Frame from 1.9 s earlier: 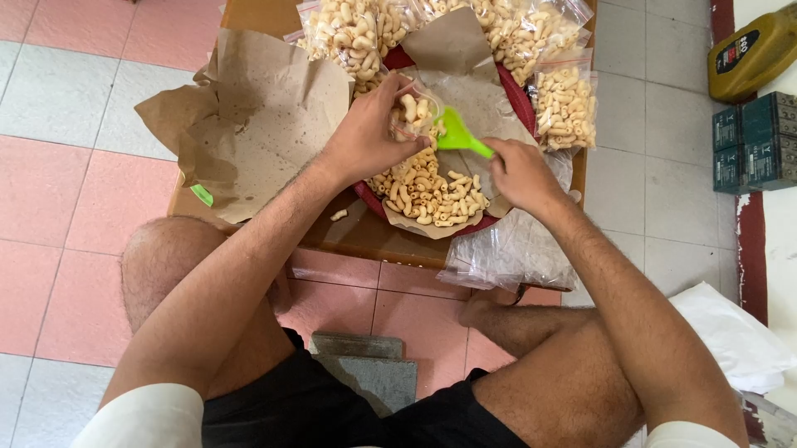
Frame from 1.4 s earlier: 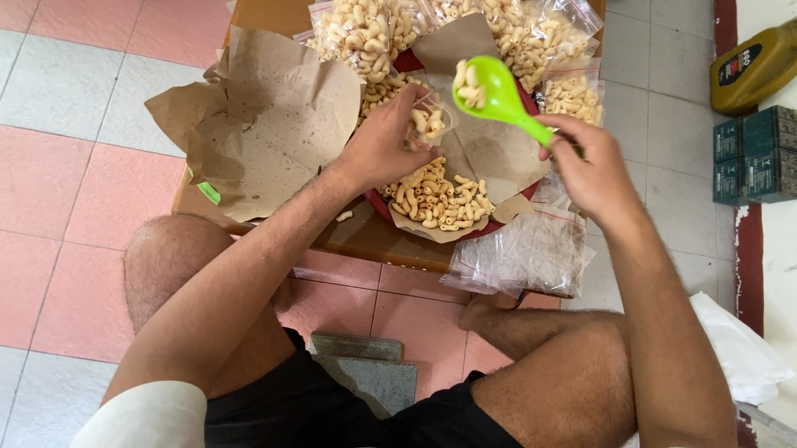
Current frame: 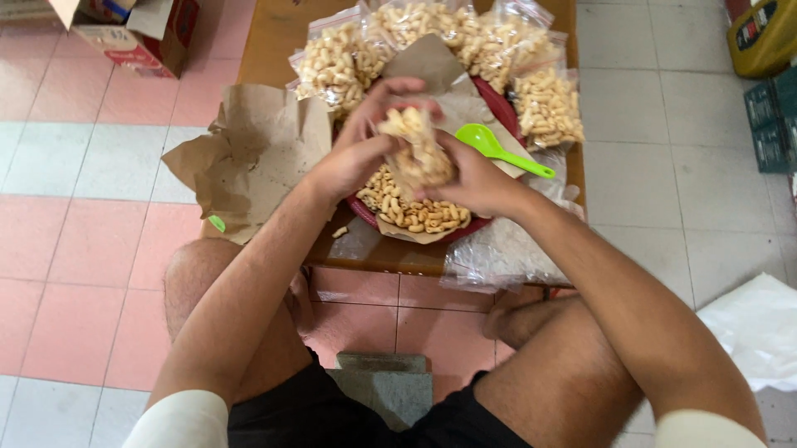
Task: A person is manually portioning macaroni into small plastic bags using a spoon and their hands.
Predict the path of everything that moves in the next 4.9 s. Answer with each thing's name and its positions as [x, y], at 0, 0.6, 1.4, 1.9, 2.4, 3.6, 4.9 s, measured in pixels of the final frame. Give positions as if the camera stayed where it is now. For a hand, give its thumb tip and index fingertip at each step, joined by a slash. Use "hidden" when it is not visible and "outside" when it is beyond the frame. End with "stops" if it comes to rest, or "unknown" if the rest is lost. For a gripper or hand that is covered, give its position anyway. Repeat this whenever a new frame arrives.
small clear zip bag of macaroni: [415, 149] [418, 103] [424, 119] [412, 113] [415, 117] [419, 121] [421, 132]
left hand: [399, 146]/[421, 91] [438, 131]/[427, 69] [429, 122]/[421, 108] [415, 106]/[414, 99] [415, 133]/[416, 85] [417, 109]/[419, 99] [420, 118]/[420, 119]
right hand: [412, 197]/[411, 135] [421, 132]/[411, 106] [440, 126]/[433, 125] [417, 131]/[422, 110] [402, 167]/[409, 132] [435, 127]/[427, 134] [440, 124]/[437, 124]

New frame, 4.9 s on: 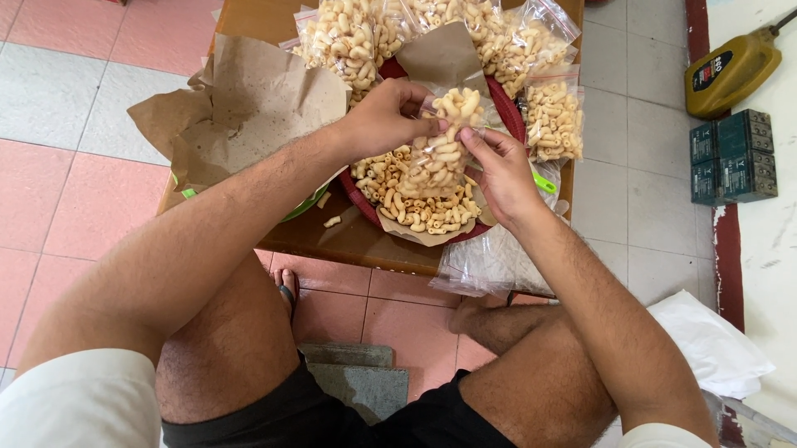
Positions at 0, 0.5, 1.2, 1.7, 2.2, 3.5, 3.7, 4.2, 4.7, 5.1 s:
small clear zip bag of macaroni: [445, 141] [444, 146] [443, 150] [443, 145] [444, 147] [443, 148] [442, 148] [447, 149] [446, 147] [444, 160]
left hand: [450, 127]/[449, 127] [446, 145]/[448, 121] [447, 131]/[451, 126] [444, 129]/[440, 118] [437, 123]/[440, 113] [436, 121]/[439, 116] [439, 122]/[442, 116] [451, 121]/[451, 119] [449, 124]/[449, 117] [451, 136]/[453, 131]
right hand: [464, 134]/[458, 132] [452, 141]/[462, 120] [461, 132]/[455, 125] [462, 135]/[458, 131] [472, 130]/[465, 127] [474, 125]/[471, 124] [477, 127]/[474, 125] [483, 128]/[484, 122] [481, 130]/[479, 128] [456, 141]/[460, 133]

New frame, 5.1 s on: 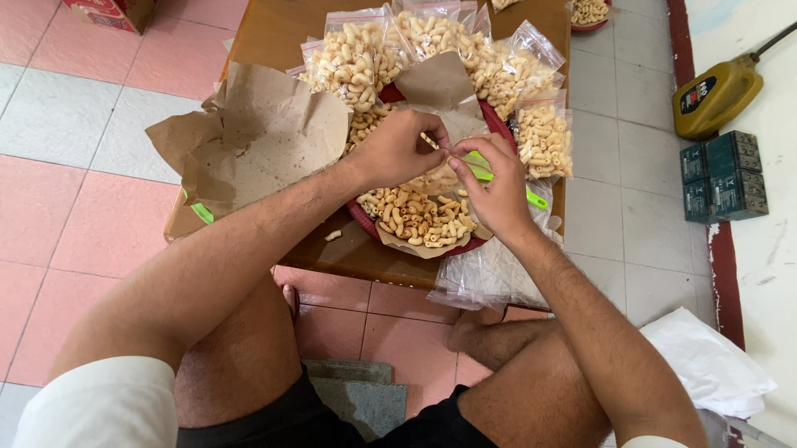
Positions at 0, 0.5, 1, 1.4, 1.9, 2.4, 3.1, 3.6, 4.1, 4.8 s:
small clear zip bag of macaroni: [438, 177] [437, 174] [432, 157] [432, 170] [442, 167] [394, 117] [438, 190] [496, 213] [533, 133] [509, 145]
left hand: [444, 154]/[446, 149] [445, 153]/[444, 150] [434, 129]/[430, 136] [440, 146]/[442, 142] [440, 139]/[443, 133] [370, 86]/[372, 87] [406, 153]/[407, 142] [358, 191]/[372, 207] [359, 232]/[375, 221] [377, 221]/[391, 212]
right hand: [449, 159]/[453, 151] [453, 155]/[455, 156] [474, 152]/[476, 152] [458, 163]/[462, 151] [478, 150]/[473, 149] [528, 145]/[529, 146] [440, 211]/[441, 170] [501, 211]/[521, 199] [559, 137]/[582, 139] [512, 189]/[511, 165]

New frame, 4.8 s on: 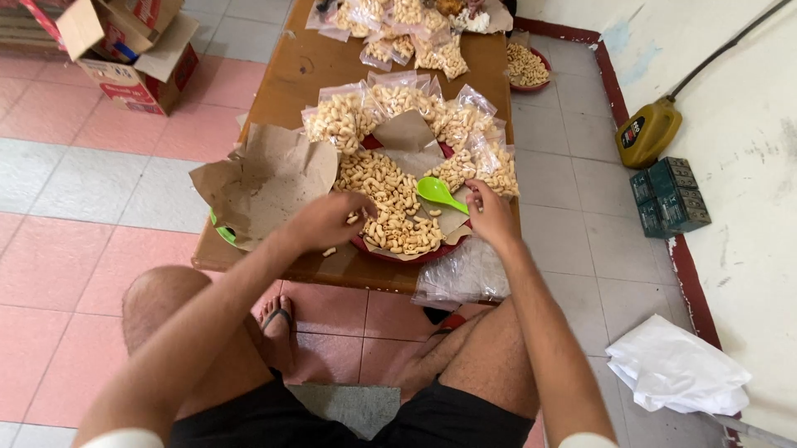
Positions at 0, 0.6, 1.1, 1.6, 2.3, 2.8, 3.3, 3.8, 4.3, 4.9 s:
small clear zip bag of macaroni: [461, 169] [456, 160] [482, 144] [488, 146] stops
small clear zip bag with red seal line: hidden hidden hidden hidden hidden [495, 262] [507, 253] [491, 253] [473, 219] [400, 174]
left hand: [363, 222]/[373, 216] [376, 190]/[376, 178] [379, 203]/[375, 181] [377, 204]/[374, 183] [367, 209]/[364, 190] [365, 213]/[361, 194] [369, 212]/[370, 193] [366, 217]/[366, 198] [400, 203]/[397, 182] [400, 168]/[400, 165]
right hand: [467, 202]/[465, 185] [447, 179]/[452, 173] [483, 145]/[495, 146] [486, 162]/[504, 140] [502, 180]/[506, 174] [504, 242]/[502, 234] [517, 227]/[513, 226] [501, 222]/[495, 223] [485, 193]/[484, 186] [423, 171]/[433, 148]

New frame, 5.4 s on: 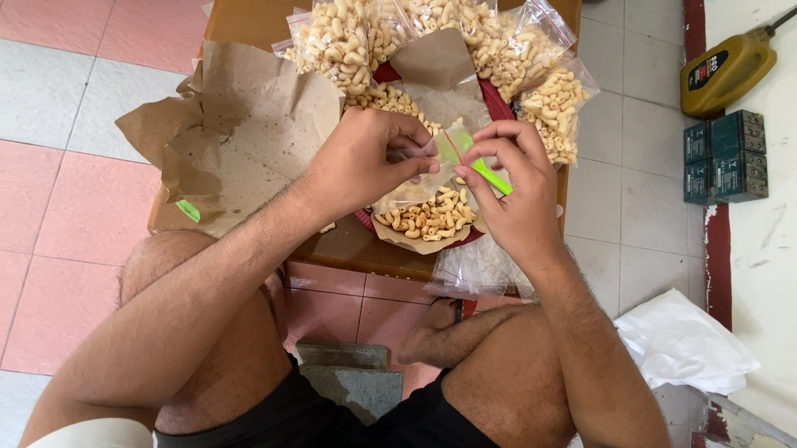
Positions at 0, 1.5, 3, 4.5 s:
small clear zip bag with red seal line: [430, 168] [408, 206] [410, 145] [417, 183]
left hand: [434, 169]/[435, 158] [410, 242]/[437, 179] [447, 153]/[462, 104] [427, 211]/[447, 135]
right hand: [456, 162]/[465, 157] [420, 244]/[430, 231] [397, 213]/[411, 161] [431, 206]/[446, 174]

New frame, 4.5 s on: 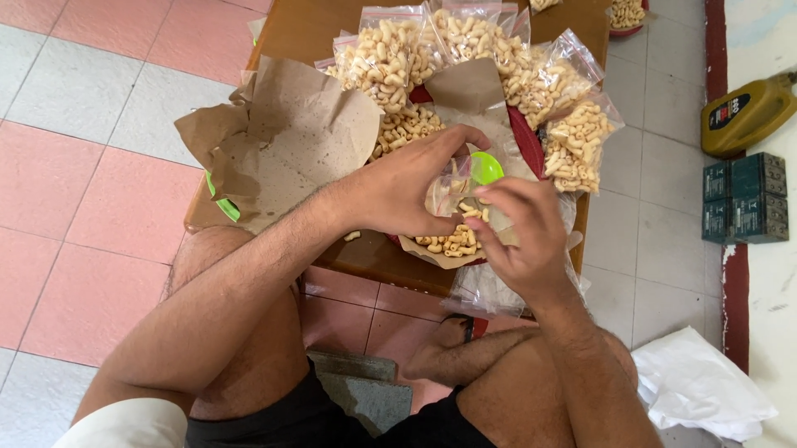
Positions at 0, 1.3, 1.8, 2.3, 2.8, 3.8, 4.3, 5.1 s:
green plastic spoon: [493, 177] [498, 181] [503, 155] [498, 163] [482, 162] [482, 198] [522, 174] [540, 167]
small clear zip bag with red seal line: [453, 197] [414, 179] [412, 180] [414, 172] [426, 162] [421, 140] [436, 153] [438, 141]
left hand: [460, 224]/[485, 154] [408, 207]/[426, 150] [404, 206]/[417, 149] [415, 199]/[415, 152] [450, 190]/[428, 145] [449, 154]/[441, 116] [447, 178]/[445, 132] [459, 163]/[455, 122]
right hand: [465, 219]/[482, 190] [508, 204]/[509, 189] [511, 177]/[511, 163] [519, 180]/[511, 169] [504, 196]/[494, 174] [508, 214]/[494, 199] [541, 201]/[532, 184] [560, 197]/[553, 177]

